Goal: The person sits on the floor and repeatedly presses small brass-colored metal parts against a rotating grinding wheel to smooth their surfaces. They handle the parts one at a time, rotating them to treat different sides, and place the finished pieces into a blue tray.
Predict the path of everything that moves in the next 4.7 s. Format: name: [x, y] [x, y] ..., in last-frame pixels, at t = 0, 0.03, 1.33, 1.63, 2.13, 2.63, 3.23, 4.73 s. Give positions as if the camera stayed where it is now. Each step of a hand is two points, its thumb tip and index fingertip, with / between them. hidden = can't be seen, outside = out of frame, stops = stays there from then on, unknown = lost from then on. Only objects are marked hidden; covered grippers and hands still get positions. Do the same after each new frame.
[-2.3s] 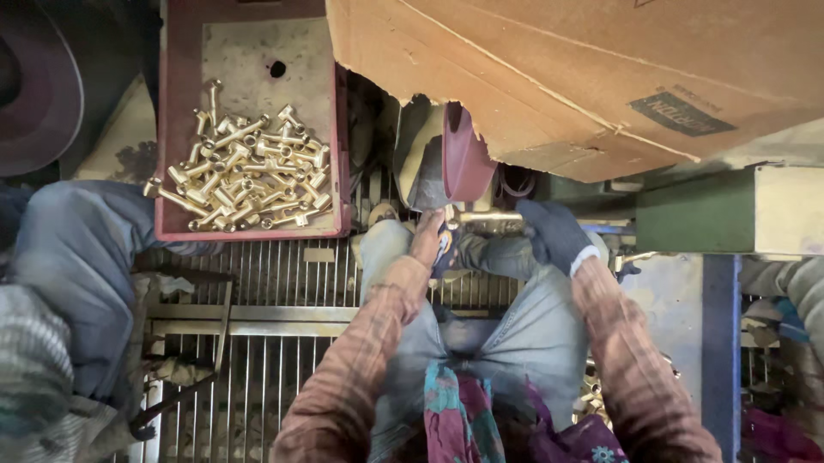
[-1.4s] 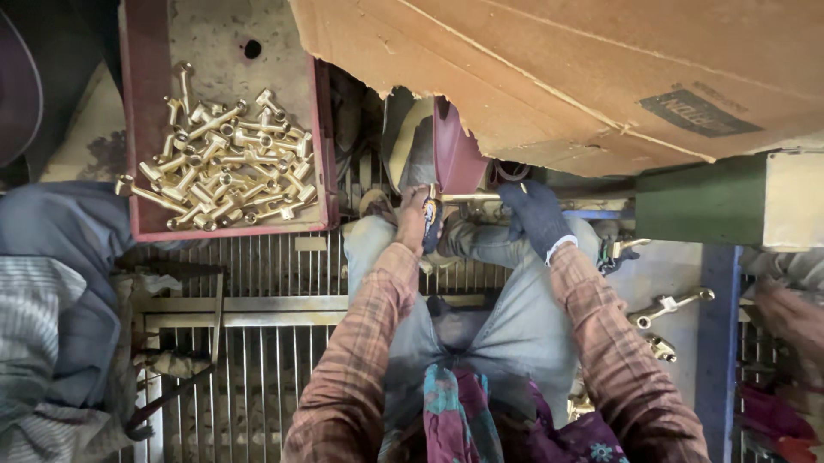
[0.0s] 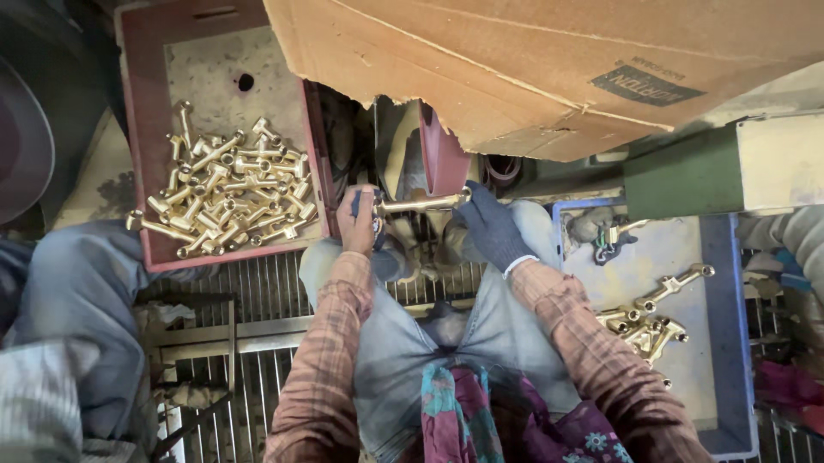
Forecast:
brass T-shaped pipe fitting: [422, 203] [423, 203] [417, 196] [414, 208] [426, 210] [420, 203] [461, 232] [466, 195]
dark blue cloth pad: [372, 221] [372, 220] [371, 229] [368, 241] [366, 223] [373, 236] [397, 258] [430, 223]
left hand: [368, 187]/[374, 189] [367, 185]/[374, 188] [369, 192]/[377, 203] [369, 203]/[380, 220] [380, 207]/[375, 199] [378, 198]/[385, 195] [390, 220]/[408, 223] [417, 193]/[421, 197]
right hand: [461, 202]/[464, 182] [461, 202]/[464, 182] [470, 186]/[462, 190] [465, 195]/[459, 213] [478, 215]/[471, 190] [468, 189]/[461, 202] [495, 230]/[497, 220] [499, 177]/[500, 194]

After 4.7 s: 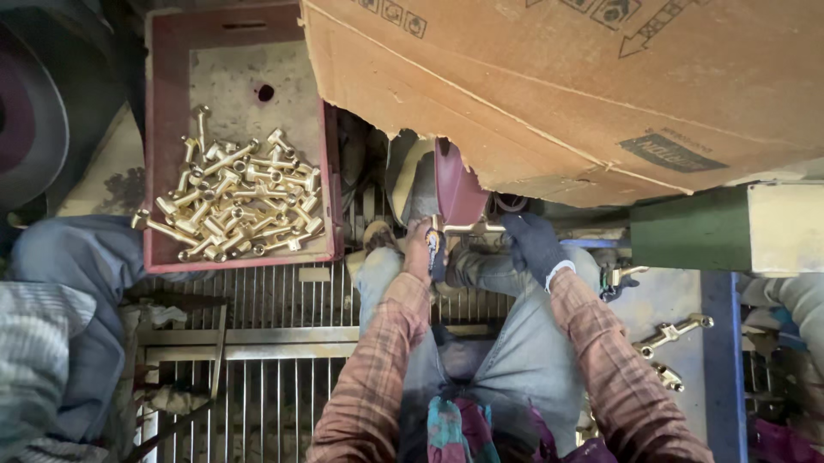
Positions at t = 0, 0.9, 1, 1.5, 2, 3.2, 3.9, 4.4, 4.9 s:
brass T-shaped pipe fitting: [474, 228] [477, 235] [474, 230] [471, 229] [448, 266] [432, 232] [429, 224] [420, 235] [437, 252]
dark blue cloth pad: [435, 251] [427, 253] [427, 246] [426, 254] [386, 265] [383, 239] [381, 247] [372, 259] [376, 253]
left hand: [425, 220]/[428, 224] [417, 216]/[421, 215] [416, 214]/[420, 215] [423, 216]/[435, 230] [400, 257]/[395, 242] [383, 220]/[391, 214] [381, 214]/[390, 223] [377, 225]/[383, 241] [398, 252]/[391, 237]
right hand: [508, 215]/[508, 232] [505, 236]/[511, 218] [501, 229]/[505, 215] [499, 213]/[493, 221] [497, 274]/[495, 243] [475, 228]/[476, 214] [479, 216]/[470, 217] [474, 230]/[467, 229] [493, 257]/[486, 232]

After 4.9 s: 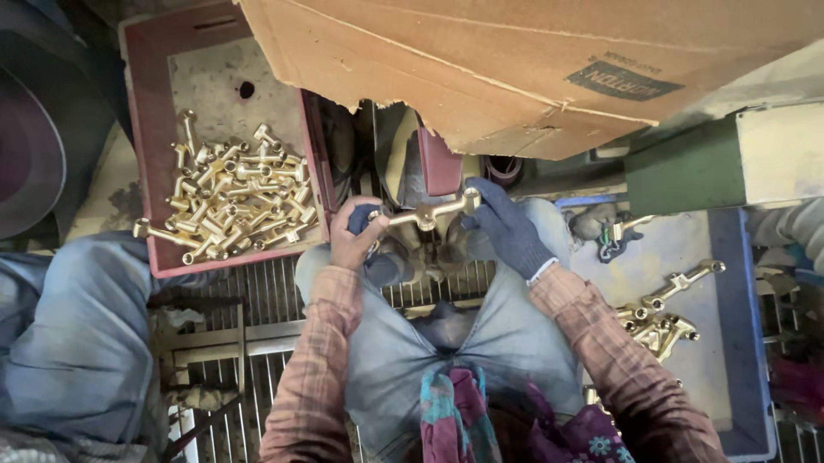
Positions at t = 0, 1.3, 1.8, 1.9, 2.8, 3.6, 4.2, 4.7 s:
brass T-shaped pipe fitting: hidden [471, 320] [469, 272] [470, 248] [467, 196] [459, 187] [469, 210] [460, 187]
dark blue cloth pad: [364, 224] [384, 302] [406, 265] [408, 258] [422, 220] [423, 221] [413, 239] [414, 215]
left hand: [386, 220]/[378, 206] [385, 284]/[393, 274] [410, 235]/[419, 232] [413, 226]/[423, 225] [410, 189]/[401, 190] [413, 190]/[418, 191] [400, 209]/[406, 208] [400, 179]/[408, 183]
right hand: [481, 214]/[472, 189] [471, 325]/[455, 308] [497, 288]/[500, 256] [500, 257]/[505, 232] [487, 191]/[497, 176] [482, 174]/[487, 185] [496, 214]/[506, 193] [483, 181]/[489, 174]

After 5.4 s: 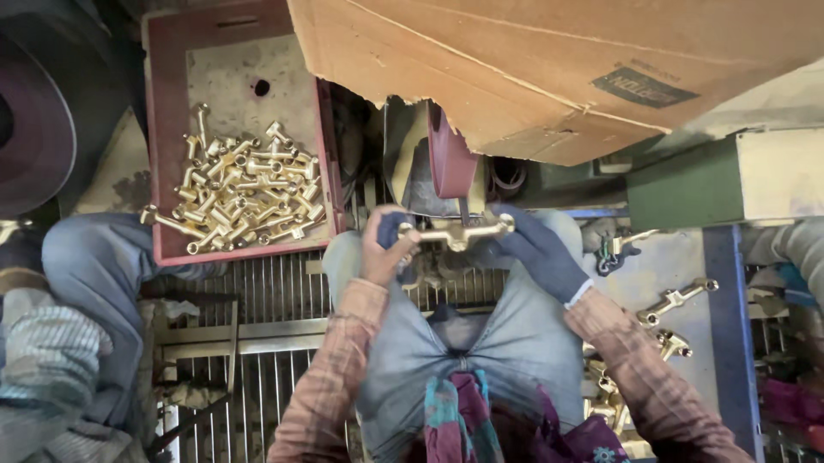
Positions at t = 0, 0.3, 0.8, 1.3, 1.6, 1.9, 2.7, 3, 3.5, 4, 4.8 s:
brass T-shaped pipe fitting: [457, 234] [437, 207] [425, 195] [427, 191] [432, 203] [435, 199] [443, 229] [469, 220] [474, 201] [466, 195] [477, 201]
dark blue cloth pad: [393, 234] [377, 208] [380, 209] [383, 221] [386, 230] [378, 204] [392, 258] [416, 244] [431, 227] stops
left hand: [417, 235]/[403, 214] [397, 203]/[385, 188] [389, 183]/[389, 185] [385, 186]/[389, 192] [388, 194]/[392, 199] [399, 199]/[391, 183] [398, 221]/[406, 227] [411, 200]/[426, 199] [418, 185]/[426, 192] [419, 191]/[429, 197] [414, 184]/[420, 186]
right hand: [507, 239]/[499, 214] [486, 209]/[483, 180] [472, 190]/[468, 184] [474, 174]/[467, 194] [478, 192]/[471, 202] [487, 200]/[480, 179] [480, 226]/[484, 210] [507, 213]/[505, 209] [504, 194]/[506, 183] [500, 180]/[501, 198] [507, 202]/[513, 183]

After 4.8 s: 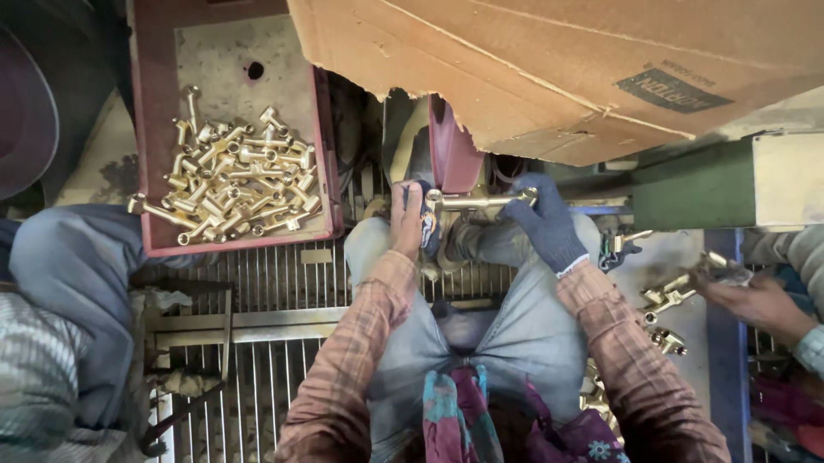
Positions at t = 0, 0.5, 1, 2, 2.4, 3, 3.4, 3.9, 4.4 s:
brass T-shaped pipe fitting: [480, 202] [466, 197] [446, 217] [428, 191] [435, 197] [433, 191] [420, 207] [715, 326] hidden
dark blue cloth pad: [429, 224] [419, 217] [382, 221] [382, 220] [386, 230] [377, 201] [369, 223] [324, 204] [385, 240]
left hand: [413, 183]/[420, 185] [411, 178]/[429, 193] [407, 219]/[394, 200] [385, 186]/[393, 186] [385, 186]/[396, 200] [390, 176]/[391, 174] [380, 187]/[378, 192] [356, 199]/[332, 187] [408, 243]/[375, 223]
right hand: [512, 204]/[519, 185] [495, 176]/[496, 187] [501, 222]/[493, 195] [476, 175]/[468, 193] [481, 184]/[477, 195] [480, 187]/[471, 178] [470, 202]/[459, 211] [670, 288]/[661, 283] [598, 306]/[591, 291]

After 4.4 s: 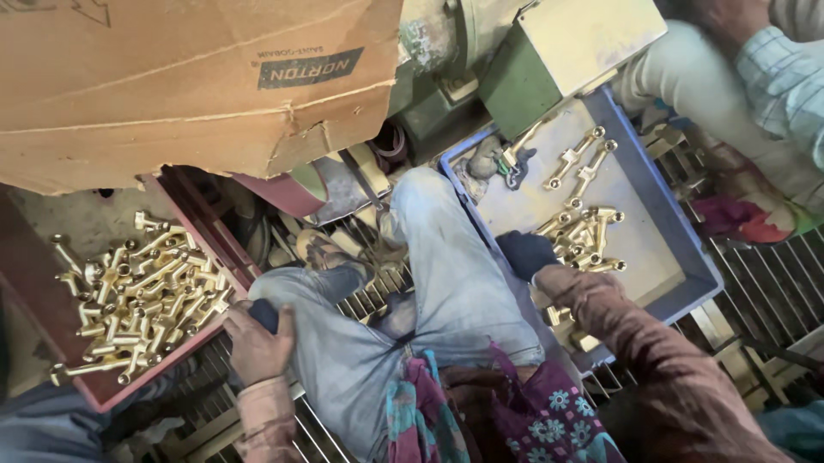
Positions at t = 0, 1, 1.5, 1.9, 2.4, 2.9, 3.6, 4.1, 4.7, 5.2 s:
brass T-shaped pipe fitting: hidden [358, 267] [333, 235] [338, 229] [335, 224] [334, 222] [333, 237] [327, 231] [332, 251] [286, 268]
dark blue cloth pad: [263, 316] [309, 308] [306, 277] [319, 265] [320, 266] [321, 265] [292, 281] [306, 276] [302, 298] [225, 300]
left hand: [286, 307]/[246, 305] [287, 278]/[304, 270] [273, 249]/[292, 242] [282, 241]/[290, 235] [289, 240]/[295, 231] [295, 243]/[304, 239] [267, 257]/[274, 250] [278, 246]/[292, 246] [299, 276]/[296, 268] [226, 284]/[225, 275]
right hand: [510, 255]/[499, 243] [393, 261]/[384, 241] [351, 227]/[349, 206] [347, 221]/[348, 201] [341, 212]/[347, 207] [338, 203]/[349, 211] [360, 230]/[358, 204] [339, 217]/[348, 217] [354, 227]/[353, 232] [330, 248]/[318, 214]

